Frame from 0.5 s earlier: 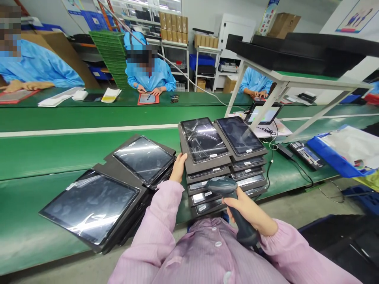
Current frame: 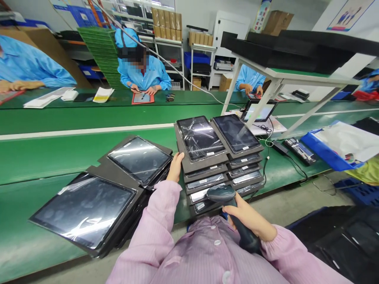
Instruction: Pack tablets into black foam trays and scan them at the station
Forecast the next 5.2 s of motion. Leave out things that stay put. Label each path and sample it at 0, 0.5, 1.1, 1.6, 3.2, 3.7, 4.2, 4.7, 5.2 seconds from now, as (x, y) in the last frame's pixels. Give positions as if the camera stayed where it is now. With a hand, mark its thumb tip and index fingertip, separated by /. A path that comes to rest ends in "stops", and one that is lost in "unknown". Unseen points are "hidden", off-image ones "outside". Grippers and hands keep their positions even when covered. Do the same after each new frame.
black handheld barcode scanner: (234, 211) (274, 197) (277, 205) (275, 201) (270, 211) (222, 216) (246, 178) (257, 159) hidden
stack of black foam trays with tablets: hidden hidden (213, 160) (212, 160) (215, 158) (214, 158) (213, 158) (217, 159) (223, 160)
right hand: (224, 209)/(222, 196) (264, 190)/(266, 183) (271, 204)/(268, 193) (270, 196)/(269, 192) (261, 209)/(255, 190) (223, 226)/(216, 204) unknown

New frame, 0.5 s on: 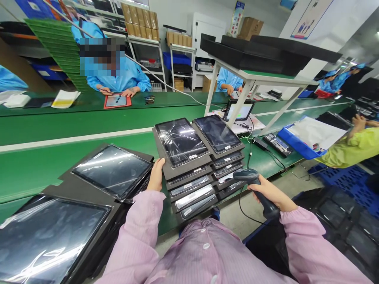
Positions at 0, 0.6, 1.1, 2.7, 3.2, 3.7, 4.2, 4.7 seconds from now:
black handheld barcode scanner: (258, 192) (261, 200) (259, 196) (255, 206) (210, 219) (232, 176) (242, 157) hidden
stack of black foam trays with tablets: hidden (199, 162) (198, 162) (201, 160) (199, 160) (198, 160) (203, 160) (209, 161)
right hand: (249, 186)/(250, 179) (255, 199)/(253, 189) (254, 192)/(254, 187) (247, 205)/(241, 188) (211, 229)/(204, 207) unknown

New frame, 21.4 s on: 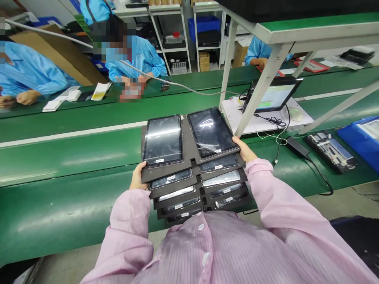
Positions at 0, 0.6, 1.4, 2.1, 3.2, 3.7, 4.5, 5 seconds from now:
black handheld barcode scanner: hidden (256, 168) (251, 168) (246, 169) (178, 178) (168, 185) (181, 209) (179, 213)
stack of black foam trays with tablets: (192, 162) (192, 165) (194, 174) (193, 170) (193, 165) (192, 166) stops
right hand: (232, 138)/(226, 134) (250, 164)/(254, 163) (237, 156)/(241, 150) (233, 158)/(234, 150) (165, 166)/(170, 161) (155, 168)/(162, 165) (169, 195)/(177, 187) (165, 200)/(177, 189)

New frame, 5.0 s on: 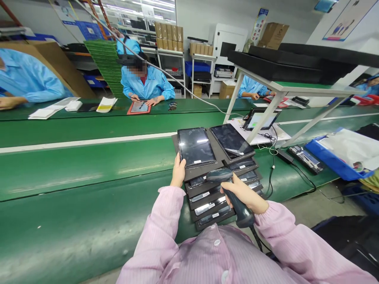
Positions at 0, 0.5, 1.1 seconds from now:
black handheld barcode scanner: (233, 194) (272, 180) (272, 195)
right hand: (220, 185)/(224, 178) (261, 170)/(262, 166) (261, 185)/(262, 181)

